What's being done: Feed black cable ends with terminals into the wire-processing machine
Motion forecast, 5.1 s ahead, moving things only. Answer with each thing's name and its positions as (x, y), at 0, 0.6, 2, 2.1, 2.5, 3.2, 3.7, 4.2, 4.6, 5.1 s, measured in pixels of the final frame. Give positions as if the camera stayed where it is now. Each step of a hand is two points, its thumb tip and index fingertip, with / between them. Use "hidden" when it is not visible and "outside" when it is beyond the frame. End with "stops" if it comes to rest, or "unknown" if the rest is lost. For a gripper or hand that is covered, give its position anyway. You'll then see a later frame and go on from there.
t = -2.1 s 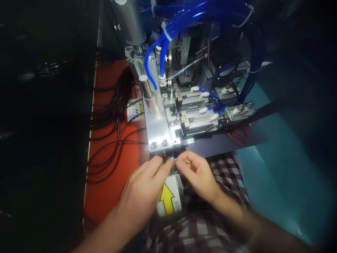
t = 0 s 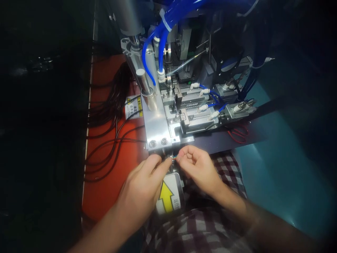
left hand: (160, 169)/(170, 160) (158, 170)/(171, 161) (159, 170)/(171, 161) (159, 170)/(170, 162) (156, 171)/(167, 161) (156, 172)/(167, 162) (156, 172)/(167, 162) (154, 174)/(168, 162) (154, 171)/(165, 162) (155, 171)/(168, 163)
right hand: (176, 160)/(181, 162) (176, 157)/(179, 161) (175, 155)/(177, 159) (175, 154)/(177, 160) (174, 154)/(178, 160) (181, 152)/(180, 157) (178, 152)/(180, 161) (176, 153)/(180, 164) stops

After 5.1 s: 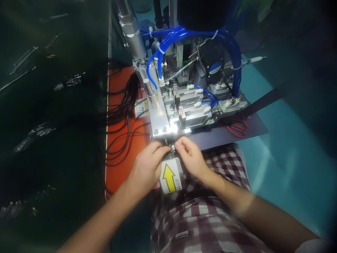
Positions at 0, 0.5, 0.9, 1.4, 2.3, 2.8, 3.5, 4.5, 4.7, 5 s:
thin black cable: (170, 148) (170, 147) (171, 148) (157, 155) (154, 152) (153, 153) (151, 154) hidden hidden hidden
left hand: (159, 155)/(170, 150) (160, 155)/(171, 150) (161, 154)/(169, 150) (140, 161)/(151, 157) (139, 164)/(148, 152) (138, 165)/(148, 150) (139, 164)/(147, 152) (111, 231)/(135, 206) outside/(116, 249) outside
right hand: (176, 143)/(180, 152) (177, 143)/(180, 151) (176, 142)/(180, 152) (177, 143)/(182, 152) (176, 144)/(180, 153) (183, 144)/(182, 154) (206, 164)/(210, 172) unknown

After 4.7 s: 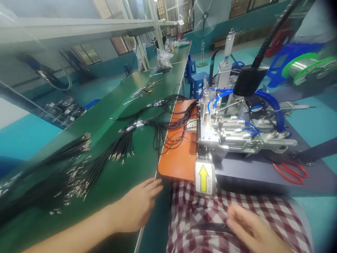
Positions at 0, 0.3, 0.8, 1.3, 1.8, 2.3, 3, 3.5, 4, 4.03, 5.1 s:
thin black cable: hidden hidden (206, 168) (211, 161) (210, 159) (210, 160) (212, 163) (211, 160) (213, 164) (213, 164) (211, 156)
left hand: (149, 213)/(154, 206) (165, 206)/(163, 208) (205, 173)/(208, 169) (211, 165)/(214, 158) (212, 159)/(211, 160) (211, 159)/(210, 163) (213, 161)/(211, 165) (211, 160)/(210, 162) (214, 166)/(212, 168) (213, 165)/(212, 168) (212, 158)/(209, 163)
right hand: (222, 220)/(229, 231) (213, 220)/(217, 227) (211, 168)/(210, 170) (217, 161)/(219, 165) (213, 160)/(215, 164) (213, 163)/(213, 165) (214, 160)/(216, 167) (212, 160)/(214, 168) (214, 159)/(217, 164) stops

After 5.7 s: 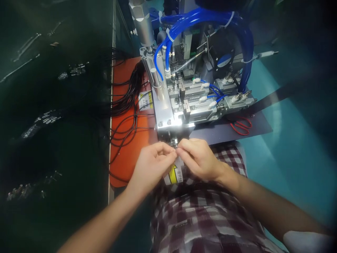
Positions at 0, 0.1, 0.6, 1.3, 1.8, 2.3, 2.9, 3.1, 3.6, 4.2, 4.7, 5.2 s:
thin black cable: (176, 150) (178, 149) (176, 141) stops
left hand: (178, 154)/(175, 159) (178, 154)/(177, 157) (167, 147)/(176, 143) stops
right hand: (178, 151)/(185, 159) (180, 148)/(186, 157) (178, 135)/(182, 145) (178, 137)/(182, 146) (179, 141)/(181, 146) (180, 142)/(181, 144) (178, 139)/(181, 144) (178, 139)/(181, 143) (178, 139)/(181, 145) (179, 138)/(180, 142) (180, 139)/(180, 143) (182, 137)/(181, 141)

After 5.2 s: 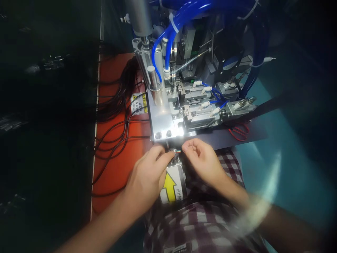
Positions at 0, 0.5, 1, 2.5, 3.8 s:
thin black cable: (175, 153) (174, 152) (175, 152) (174, 152) (153, 160)
left hand: (163, 160)/(174, 154) (164, 159)/(174, 155) (165, 159)/(175, 155) (161, 160)/(170, 154) (134, 171)/(145, 157)
right hand: (182, 147)/(181, 151) (177, 148)/(178, 153) (180, 148)/(181, 154) (178, 145)/(184, 156) (180, 150)/(185, 159)

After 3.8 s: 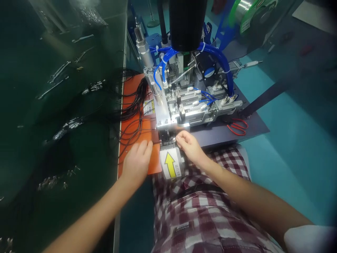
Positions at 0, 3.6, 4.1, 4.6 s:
bundle of black cables with terminals: hidden (84, 217) (114, 195) (142, 198)
left hand: (144, 150)/(152, 144) outside (95, 212)/(87, 228) (143, 212)/(154, 204)

